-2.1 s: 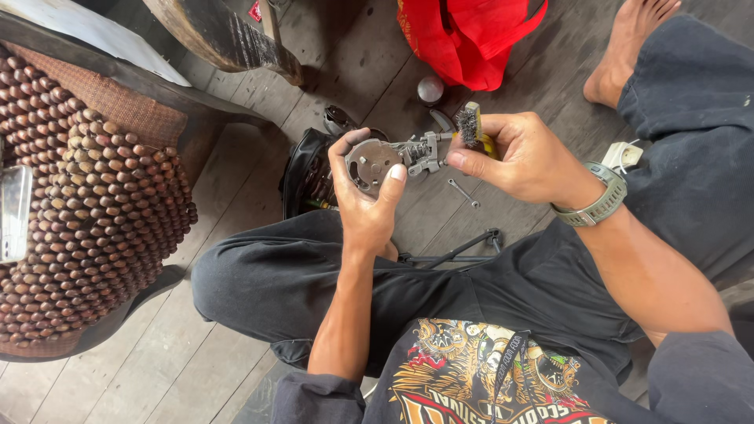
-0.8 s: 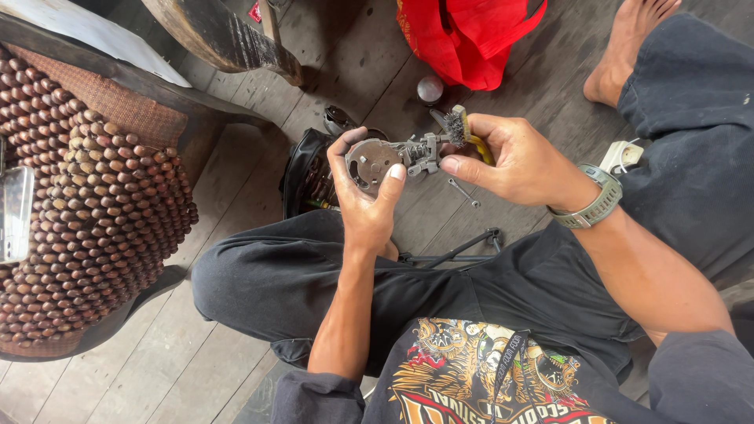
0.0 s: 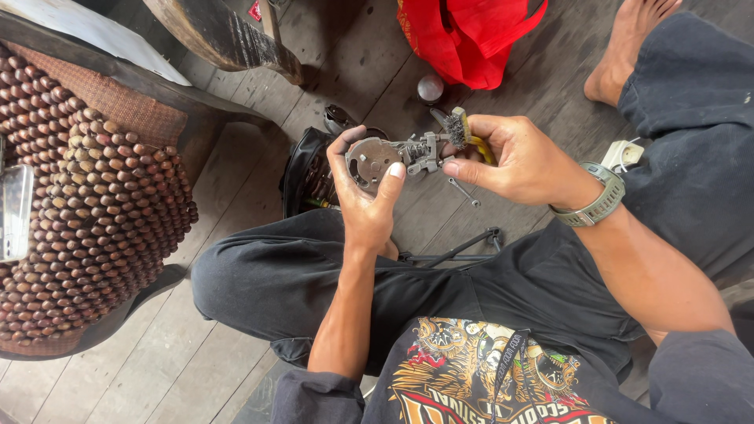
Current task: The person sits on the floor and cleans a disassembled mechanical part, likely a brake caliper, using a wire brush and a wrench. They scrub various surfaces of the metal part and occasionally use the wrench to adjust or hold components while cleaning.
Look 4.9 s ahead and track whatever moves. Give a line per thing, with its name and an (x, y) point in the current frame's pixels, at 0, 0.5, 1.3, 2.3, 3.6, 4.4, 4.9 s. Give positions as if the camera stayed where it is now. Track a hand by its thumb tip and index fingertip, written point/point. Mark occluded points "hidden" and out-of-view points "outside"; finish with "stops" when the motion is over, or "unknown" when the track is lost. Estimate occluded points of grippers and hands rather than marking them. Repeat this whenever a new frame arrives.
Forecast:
right hand: (443, 165)/(446, 160) (444, 168)/(452, 163) (449, 164)/(461, 167) (442, 172)/(445, 162) (446, 152)/(455, 173) (441, 161)/(449, 158) (445, 166)/(448, 153)

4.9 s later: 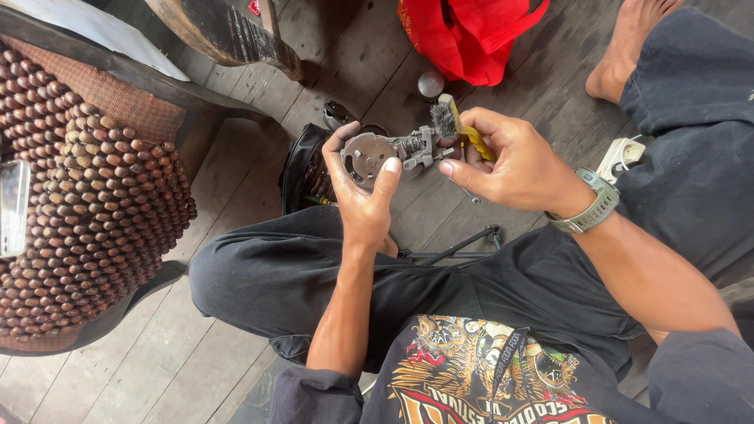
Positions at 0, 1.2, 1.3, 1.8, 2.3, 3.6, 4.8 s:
yellow-handled wire brush: (463, 130) (458, 167) (460, 161) (470, 139) (470, 136) (467, 134) (462, 132)
right hand: (446, 163)/(449, 150) (452, 163)/(443, 154) (458, 157)/(451, 152) (443, 154)/(447, 155) (445, 148)/(452, 165) (445, 161)/(447, 158) (444, 152)/(455, 176)

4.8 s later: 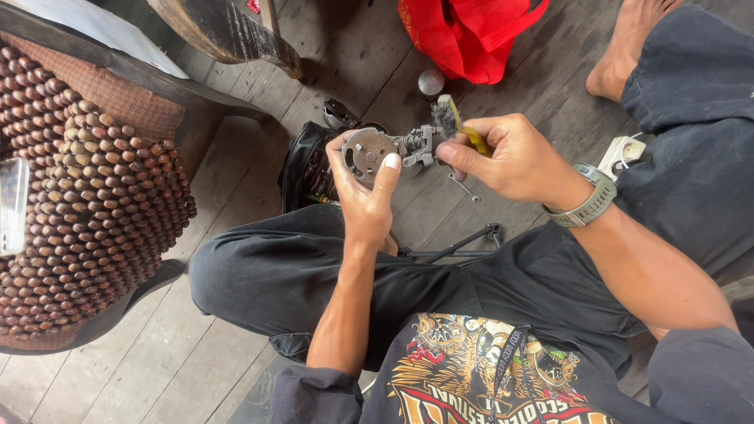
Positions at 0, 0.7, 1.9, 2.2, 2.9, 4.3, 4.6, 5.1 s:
yellow-handled wire brush: (463, 130) (459, 131) (462, 128) (461, 125) (465, 127) (509, 62) (459, 134) (465, 146)
right hand: (445, 149)/(456, 174) (444, 152)/(450, 173) (442, 149)/(450, 173) (447, 156)/(448, 160) (442, 156)/(449, 168) (460, 126)/(465, 127) (461, 155)/(464, 148) (470, 170)/(475, 159)

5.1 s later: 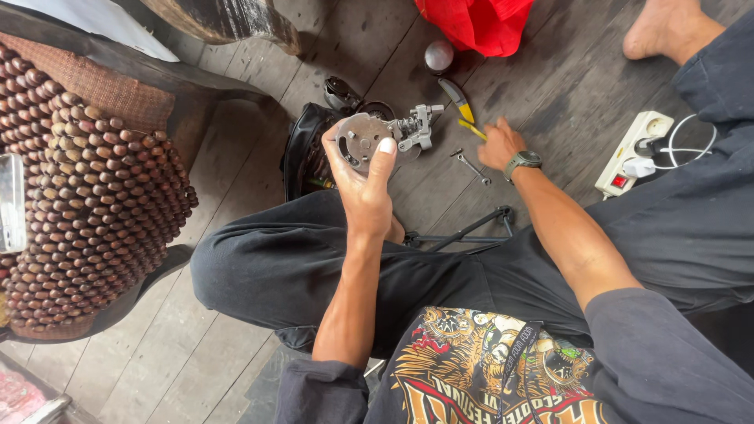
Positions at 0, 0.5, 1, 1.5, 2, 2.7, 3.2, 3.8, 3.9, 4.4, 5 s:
round grey metal mechanical part: (378, 139) (381, 141) (380, 149) (379, 146) (382, 139) (391, 141) (391, 143) (386, 141) (387, 144) (385, 145) (393, 143)
yellow-handled wire brush: (475, 131) (463, 152) (490, 201) stops
small silver wrench: (472, 167) (472, 167) (453, 102) (505, 147) (484, 158) (470, 134) (470, 139) (477, 124) (499, 117) (534, 140) (542, 139)
left hand: (393, 143)/(361, 120) (396, 146)/(362, 120) (395, 154)/(357, 127) (392, 145)/(352, 126) (402, 145)/(355, 123) (412, 148)/(359, 137) (416, 153)/(361, 145) (400, 147)/(352, 128) (401, 148)/(353, 126) (395, 150)/(355, 127) (409, 156)/(362, 122)
right hand: (481, 150)/(486, 138) (468, 169)/(475, 160) (459, 100)/(459, 94) (515, 116)/(507, 114) (487, 134)/(478, 129) (463, 144)/(447, 105) (459, 147)/(427, 121) (468, 123)/(434, 112) (481, 115)/(447, 101) (507, 107)/(504, 103) (498, 111)/(547, 86)

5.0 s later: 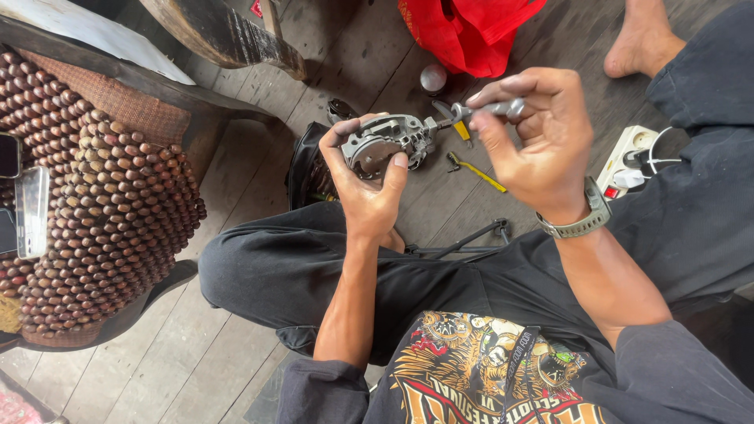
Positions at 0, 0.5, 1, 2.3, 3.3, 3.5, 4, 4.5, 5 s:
yellow-handled wire brush: (476, 172) (476, 172) (468, 160) hidden (477, 89) (516, 68) (497, 73) (462, 169) (470, 176)
small silver wrench: (488, 111) hidden hidden (491, 134) (490, 157) (504, 149) (497, 127) (497, 112) (498, 94)
left hand: (399, 155)/(357, 126) (399, 149)/(359, 108) (410, 159)/(364, 109) (404, 160)/(375, 111) (405, 159)/(384, 117) (405, 155)/(368, 110) (405, 156)/(383, 119) (399, 162)/(375, 128) (396, 157)/(370, 131)
right hand: (476, 114)/(514, 89) (474, 144)/(474, 136) (482, 175)/(484, 161) (488, 127)/(479, 107) (479, 150)/(468, 131) (493, 139)/(486, 115) (492, 116)/(489, 95) (474, 181)/(475, 176) (509, 79)/(484, 72)

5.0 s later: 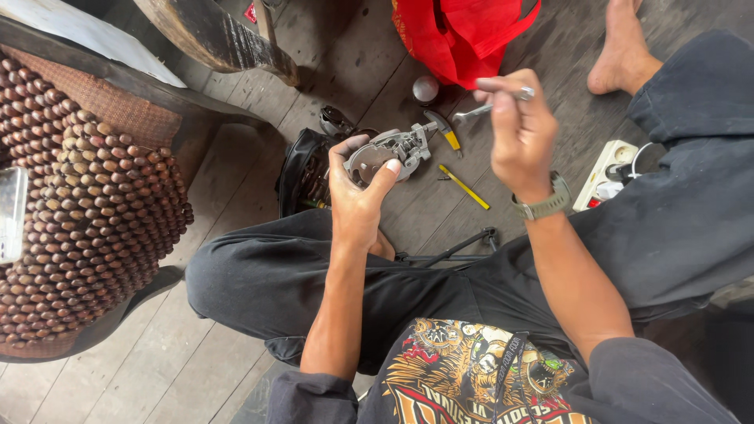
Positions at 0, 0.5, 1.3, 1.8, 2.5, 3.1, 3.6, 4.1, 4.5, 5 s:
small silver wrench: (492, 106) (489, 138) (467, 148) (437, 135) (492, 120) (461, 139) (468, 139) (497, 169) (455, 147) (437, 163)
left hand: (393, 165)/(367, 139) (404, 168)/(374, 142) (399, 167)/(366, 141) (384, 157)/(354, 130) (384, 154)/(358, 129) (382, 158)/(363, 113) (382, 157)/(360, 114) (373, 155)/(350, 116) (380, 160)/(359, 114) (383, 163)/(362, 114)
right hand: (504, 92)/(480, 84) (498, 140)/(482, 120) (465, 148)/(453, 133) (447, 145)/(445, 133) (489, 120)/(496, 114) (472, 116)/(456, 133) (483, 118)/(462, 133) (503, 167)/(480, 160) (466, 121)/(449, 140) (443, 137)/(428, 155)

